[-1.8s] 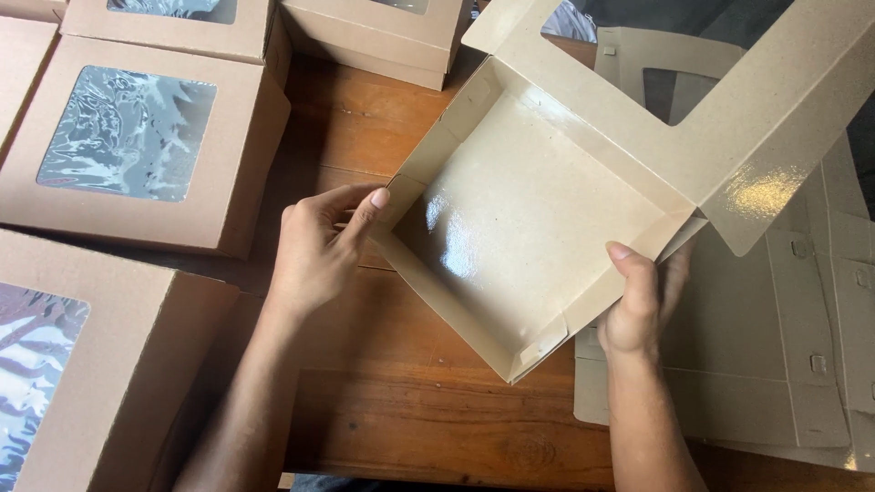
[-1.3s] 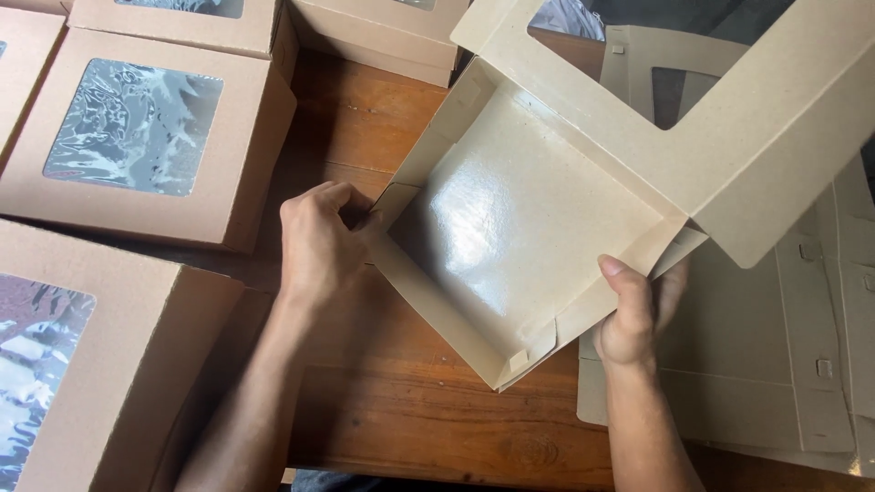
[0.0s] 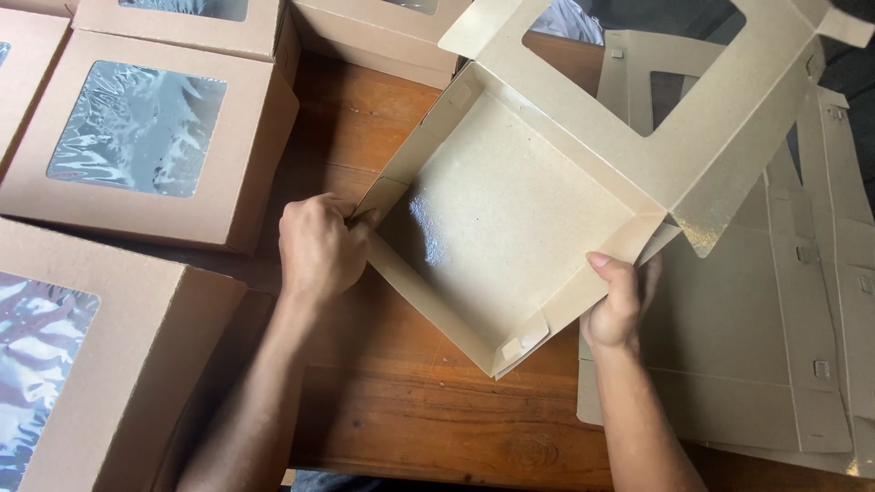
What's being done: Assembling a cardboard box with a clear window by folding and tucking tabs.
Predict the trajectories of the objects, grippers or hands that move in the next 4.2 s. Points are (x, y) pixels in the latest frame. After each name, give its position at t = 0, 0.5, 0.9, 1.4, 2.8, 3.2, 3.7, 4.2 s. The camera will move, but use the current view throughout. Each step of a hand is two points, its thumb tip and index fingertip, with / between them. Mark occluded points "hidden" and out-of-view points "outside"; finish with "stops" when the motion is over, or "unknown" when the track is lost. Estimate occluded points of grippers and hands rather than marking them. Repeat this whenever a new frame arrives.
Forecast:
brown cardboard box with clear window lid: (567, 164) (567, 157) (562, 154) (567, 155) (633, 164) (623, 157) (603, 159) (521, 172)
left hand: (363, 221)/(360, 232) (378, 213)/(365, 207) (365, 200)/(357, 198) (374, 176)/(372, 174) (486, 272)/(490, 280) (483, 261)/(478, 269) (514, 295)/(490, 263) (532, 342)/(455, 331)
right hand: (593, 258)/(624, 211) (594, 263)/(631, 214) (592, 262)/(616, 212) (602, 278)/(616, 235) (613, 261)/(642, 246) (602, 236)/(631, 214) (600, 231)/(608, 214) (550, 231)/(559, 197)

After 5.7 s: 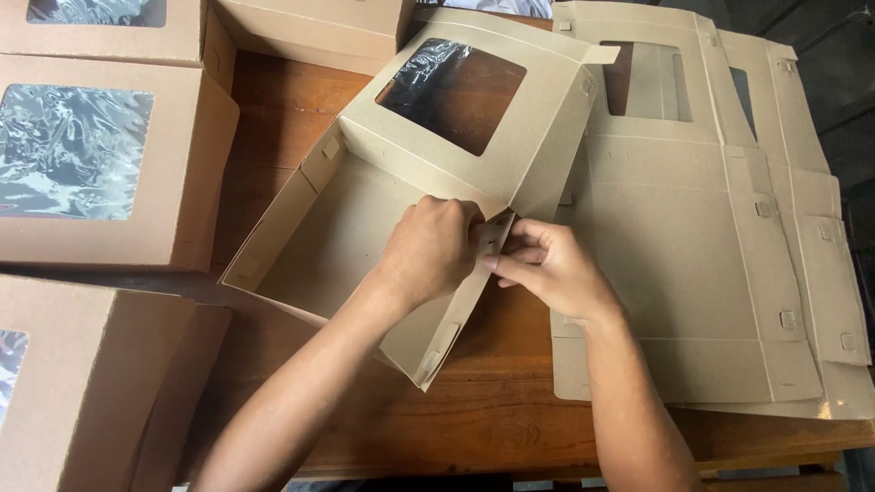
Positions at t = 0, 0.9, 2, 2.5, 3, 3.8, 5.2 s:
left hand: (472, 231)/(469, 237) (467, 213)/(475, 213) (464, 213)/(473, 211) (465, 216)/(476, 214) (477, 218)/(481, 218) (479, 227)/(480, 229) (484, 243)/(490, 230)
right hand: (485, 268)/(490, 250) (502, 232)/(491, 229) (501, 230)/(499, 243) (504, 231)/(502, 245) (503, 232)/(497, 240) (502, 229)/(495, 236) (515, 225)/(504, 240)

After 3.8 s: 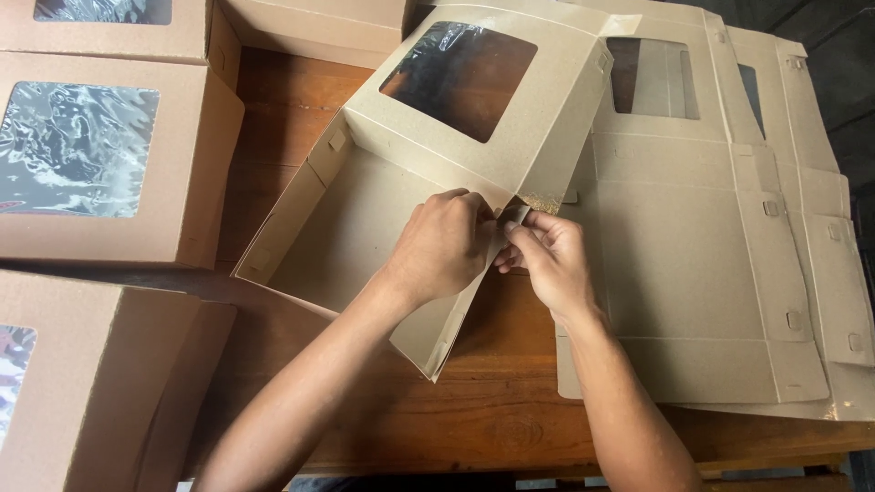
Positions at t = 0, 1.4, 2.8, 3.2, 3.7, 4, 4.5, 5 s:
brown cardboard box with clear window lid: (424, 175) (427, 176) (449, 182) (463, 197) (423, 218) (416, 230) stops
left hand: (483, 225)/(484, 226) (488, 241)/(494, 228) (512, 318)/(511, 278) (350, 141)/(341, 141) (331, 195)/(381, 223) (340, 229)/(392, 217) (326, 222)/(380, 206) (321, 222)/(376, 207)
right hand: (506, 227)/(499, 234) (519, 223)/(508, 237) (522, 216)/(535, 249) (553, 236)/(561, 264) (524, 225)/(532, 263) (498, 242)/(508, 274) (495, 238)/(517, 277) (495, 232)/(526, 278)

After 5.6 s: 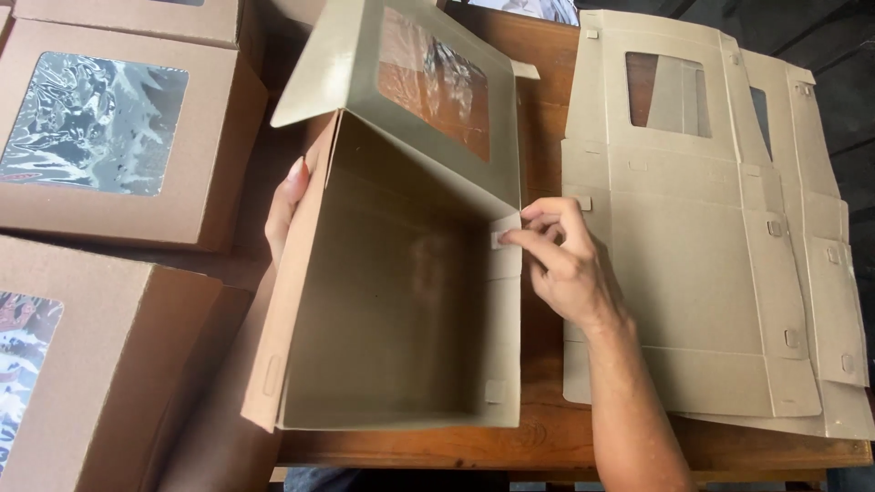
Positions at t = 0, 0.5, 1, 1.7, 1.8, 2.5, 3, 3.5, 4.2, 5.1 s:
brown cardboard box with clear window lid: (413, 212) (419, 219) (418, 219) (415, 212) (415, 209) (405, 196) (433, 222) (440, 233) (433, 225) (452, 215)
left hand: (323, 175)/(375, 177) (319, 177)/(344, 183) (329, 158)/(362, 175) (327, 156)/(355, 174) (323, 156)/(349, 175) (292, 171)/(331, 184) (299, 189)/(366, 194) (317, 193)/(369, 194) (336, 193)/(376, 194) (350, 190)/(383, 129)
right hand: (529, 239)/(513, 240) (522, 251)/(508, 263) (520, 253)/(498, 263) (520, 242)/(494, 260) (519, 238)/(495, 257) (527, 219)/(508, 213) (513, 231)/(519, 268) (505, 239)/(500, 268) (510, 238)/(505, 267) (561, 199)/(580, 175)

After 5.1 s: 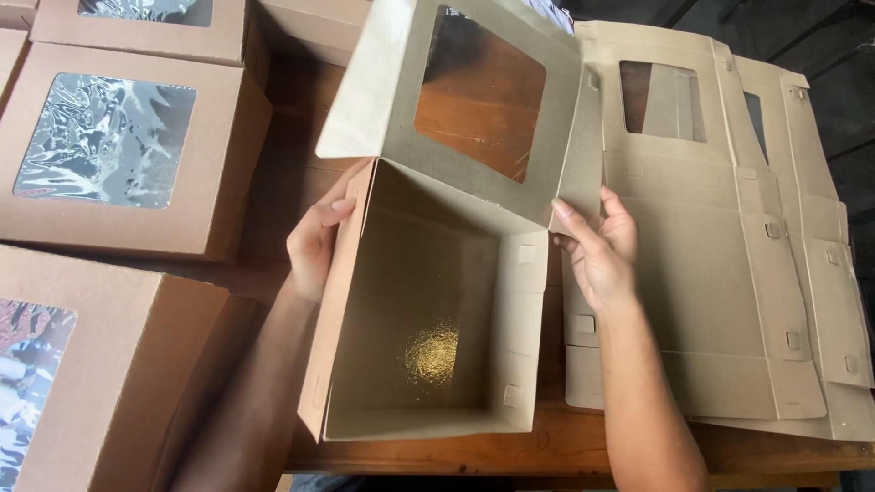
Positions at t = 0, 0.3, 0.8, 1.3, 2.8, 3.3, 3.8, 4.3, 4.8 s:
brown cardboard box with clear window lid: (451, 225) (448, 222) (448, 223) (455, 220) (454, 246) (450, 246) (447, 235) (450, 227) (448, 223)
left hand: (351, 203)/(383, 144) (340, 214)/(345, 153) (360, 183)/(364, 159) (341, 177)/(364, 142) (369, 204)/(169, 101) (315, 204)/(319, 207) (292, 177)/(301, 173) (281, 191)/(295, 190) (294, 190)/(289, 208)
right hand: (558, 208)/(576, 184) (554, 207)/(587, 176) (550, 223)/(573, 185) (600, 216)/(599, 173) (668, 266)/(776, 255) (665, 325)/(679, 287) (660, 266)/(659, 263) (660, 247)/(644, 259) (643, 246)/(648, 284)

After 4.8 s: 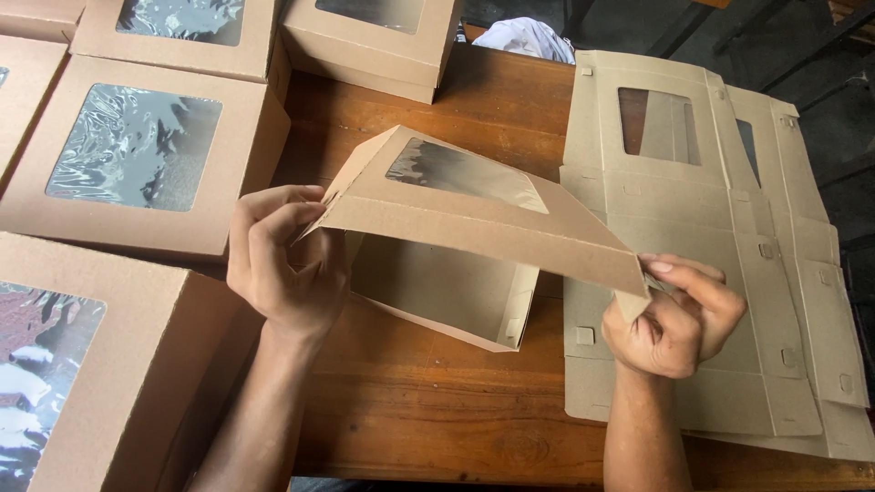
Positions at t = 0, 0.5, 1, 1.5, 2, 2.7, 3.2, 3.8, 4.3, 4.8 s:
brown cardboard box with clear window lid: (458, 230) (455, 218) (458, 211) (451, 202) (466, 193) (456, 182) stops
left hand: (318, 195)/(314, 211) (362, 208)/(314, 165) (344, 186)/(368, 186) (343, 200)/(336, 186) (415, 222)/(382, 164) (496, 292)/(495, 296) stops
right hand: (638, 256)/(644, 292) (591, 267)/(636, 299) (586, 281)/(606, 307) (555, 281)/(572, 294) (552, 278)/(557, 287) (522, 281)/(535, 278) (517, 293)/(526, 277) (521, 295)/(531, 269) (522, 293)/(535, 270) (513, 291)/(532, 267)

